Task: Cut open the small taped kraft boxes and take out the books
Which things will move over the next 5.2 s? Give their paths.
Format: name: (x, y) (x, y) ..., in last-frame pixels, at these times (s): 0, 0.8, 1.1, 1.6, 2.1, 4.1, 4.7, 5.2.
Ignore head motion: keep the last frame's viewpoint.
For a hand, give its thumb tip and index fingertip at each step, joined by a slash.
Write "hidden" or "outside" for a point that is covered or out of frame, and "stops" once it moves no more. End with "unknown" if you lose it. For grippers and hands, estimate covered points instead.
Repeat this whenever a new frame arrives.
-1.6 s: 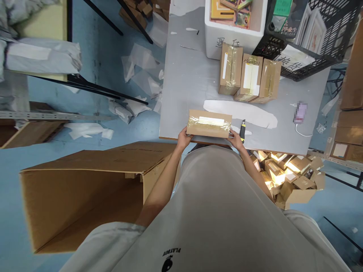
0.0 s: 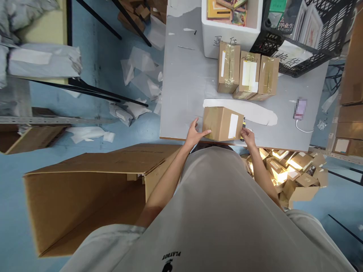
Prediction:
small taped kraft box with white labels: (223, 124) (208, 122) (220, 123) (237, 121) (233, 119) (202, 119) (175, 120) (206, 120)
left hand: (211, 131)/(203, 120) (204, 128)/(196, 118) (199, 123)/(198, 121) (214, 123)/(212, 122) (221, 124)/(219, 119) (185, 123)/(184, 118) (168, 116)/(172, 120) (186, 107)/(189, 114)
right hand: (240, 128)/(240, 127) (214, 128)/(219, 116) (230, 128)/(233, 120) (236, 129)/(237, 125) (249, 118)/(246, 119) (216, 123)/(216, 119) (172, 149)/(166, 135) unknown

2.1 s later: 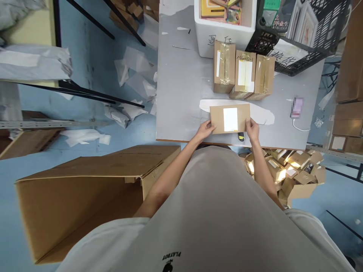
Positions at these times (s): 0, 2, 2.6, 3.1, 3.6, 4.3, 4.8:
small taped kraft box with white labels: (230, 119) (198, 120) (170, 121) (202, 121) (207, 124) (206, 128) (206, 128)
left hand: (217, 125)/(216, 120) (181, 124)/(180, 119) (164, 118)/(168, 121) (182, 108)/(185, 115) unknown
right hand: (246, 118)/(243, 119) (212, 124)/(212, 119) (168, 152)/(161, 137) unknown

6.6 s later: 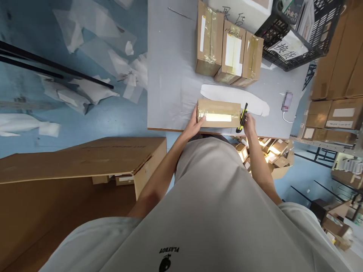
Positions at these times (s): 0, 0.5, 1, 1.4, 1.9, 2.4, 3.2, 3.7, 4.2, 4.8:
small taped kraft box with white labels: (219, 115) (216, 119) (217, 119) (218, 118) (220, 118) (211, 119) (221, 113) stops
yellow and black utility knife: (243, 119) (217, 119) (213, 120) (219, 119) (255, 120) (250, 119) (251, 117) (243, 116) (211, 121) (206, 121)
left hand: (206, 117)/(197, 103) (205, 125)/(205, 113) (205, 126)/(205, 112) (205, 126)/(204, 111) (206, 123)/(200, 111) (197, 121)/(189, 110) (196, 119)/(191, 105) (203, 102)/(203, 100) (207, 105)/(204, 102) (205, 104)/(204, 102)
right hand: (247, 110)/(244, 114) (214, 119)/(216, 118) (208, 122)/(208, 120) (210, 119)/(206, 117) (243, 121)/(239, 121) (241, 120)/(241, 121) (237, 112)/(239, 115) (235, 114)/(238, 113) (209, 124)/(206, 120) (206, 126)/(206, 124)

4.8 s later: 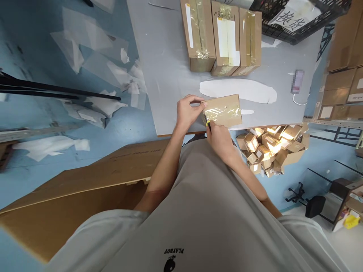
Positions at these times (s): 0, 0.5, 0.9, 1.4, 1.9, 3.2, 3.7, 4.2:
left hand: (205, 104)/(204, 102) (205, 105)/(203, 104) (206, 103)/(202, 103) (207, 103)/(202, 103) (207, 105)/(202, 105) (212, 109)/(203, 104) (209, 110)/(203, 104) (208, 110)/(202, 104)
right hand: (210, 127)/(210, 125) (213, 131)/(211, 130) (215, 133)/(212, 134) (215, 130)/(212, 129) (214, 135)/(208, 134) (213, 133)/(211, 132) (214, 134)/(212, 132) (209, 132)/(205, 132)

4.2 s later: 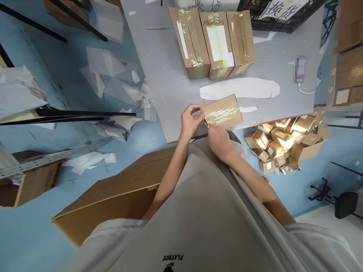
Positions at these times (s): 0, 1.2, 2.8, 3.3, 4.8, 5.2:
small taped kraft box with white labels: (222, 113) (221, 113) (221, 108) (220, 109) (210, 113) (223, 106)
yellow and black utility knife: (208, 126) (245, 114) (246, 111) (241, 109) hidden (254, 99)
left hand: (208, 112)/(202, 107) (215, 123)/(206, 109) (242, 112)/(239, 103) (238, 111)/(238, 103) (187, 116)/(181, 115) (199, 107)/(197, 99)
right hand: (211, 133)/(208, 133) (237, 110)/(238, 111) (243, 110)/(239, 105) (243, 111)/(241, 108) unknown

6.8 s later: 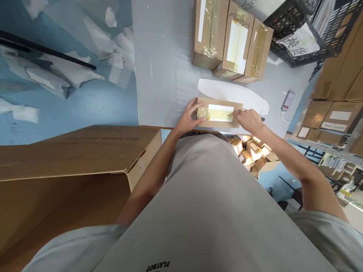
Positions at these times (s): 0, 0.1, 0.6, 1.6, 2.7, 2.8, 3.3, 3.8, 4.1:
small taped kraft box with white labels: (220, 113) (218, 113) (213, 114) (223, 113) (227, 113) stops
yellow and black utility knife: (248, 117) (253, 117) (255, 117) (250, 116) (216, 125) (215, 124) (227, 138) (247, 127) (245, 124)
left hand: (207, 119)/(204, 104) (206, 118)/(203, 104) (202, 117)/(194, 102) (203, 111)/(203, 100) (214, 107)/(212, 104) (213, 107)/(212, 104) (212, 107)/(212, 103) (218, 109)/(212, 97) (241, 122)/(241, 113)
right hand: (240, 116)/(234, 116) (248, 117)/(240, 117) (251, 118)/(250, 117) (242, 114)/(242, 116) (215, 128)/(214, 126) (215, 128)/(214, 126) (227, 137)/(226, 135) (244, 125)/(240, 125) (245, 126)/(242, 118)

